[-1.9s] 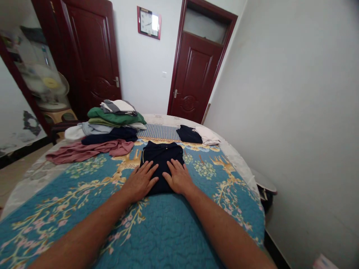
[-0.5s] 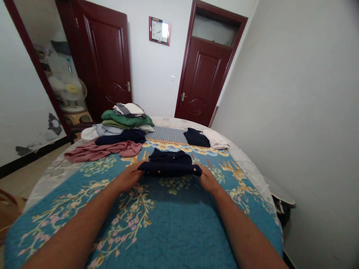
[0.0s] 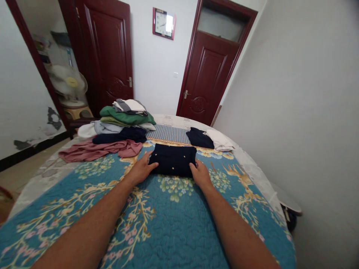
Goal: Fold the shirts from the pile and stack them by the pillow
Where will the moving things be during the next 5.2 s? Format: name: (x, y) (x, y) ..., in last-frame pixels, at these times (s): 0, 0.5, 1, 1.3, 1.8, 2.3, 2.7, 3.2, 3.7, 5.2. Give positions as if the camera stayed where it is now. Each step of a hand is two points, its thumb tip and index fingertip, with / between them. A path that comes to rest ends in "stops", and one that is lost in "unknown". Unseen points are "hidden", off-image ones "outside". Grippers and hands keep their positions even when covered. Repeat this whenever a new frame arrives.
left hand: (159, 163)/(156, 152) (153, 161)/(154, 155) (153, 161)/(154, 154) (153, 161)/(154, 155) (156, 156)/(159, 148) (170, 165)/(171, 155) (170, 163)/(169, 153) (165, 157)/(159, 150) (153, 160)/(150, 155) (159, 175)/(169, 159)
right hand: (191, 164)/(191, 163) (198, 165)/(196, 159) (190, 164)/(187, 158) (200, 161)/(198, 156) (187, 166)/(185, 158) (170, 165)/(171, 155) (171, 160)/(174, 152) (179, 156)/(183, 152) (187, 165)/(192, 158) (195, 171)/(192, 164)

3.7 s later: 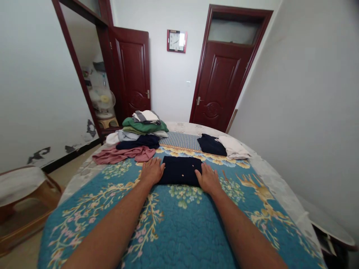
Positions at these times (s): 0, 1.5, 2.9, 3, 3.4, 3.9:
navy shirt with light piping and buttons: (181, 170) (184, 171) (191, 165) (187, 169) (183, 166) (183, 160)
left hand: (164, 164)/(162, 160) (169, 180)/(179, 164) (183, 160)/(185, 157) (182, 164)/(183, 161) (179, 164)/(178, 160) (178, 164)/(180, 158)
right hand: (197, 171)/(202, 164) (204, 178)/(202, 171) (213, 166)/(196, 170) (212, 165)/(194, 171) (195, 170)/(193, 167) (190, 173)/(191, 162)

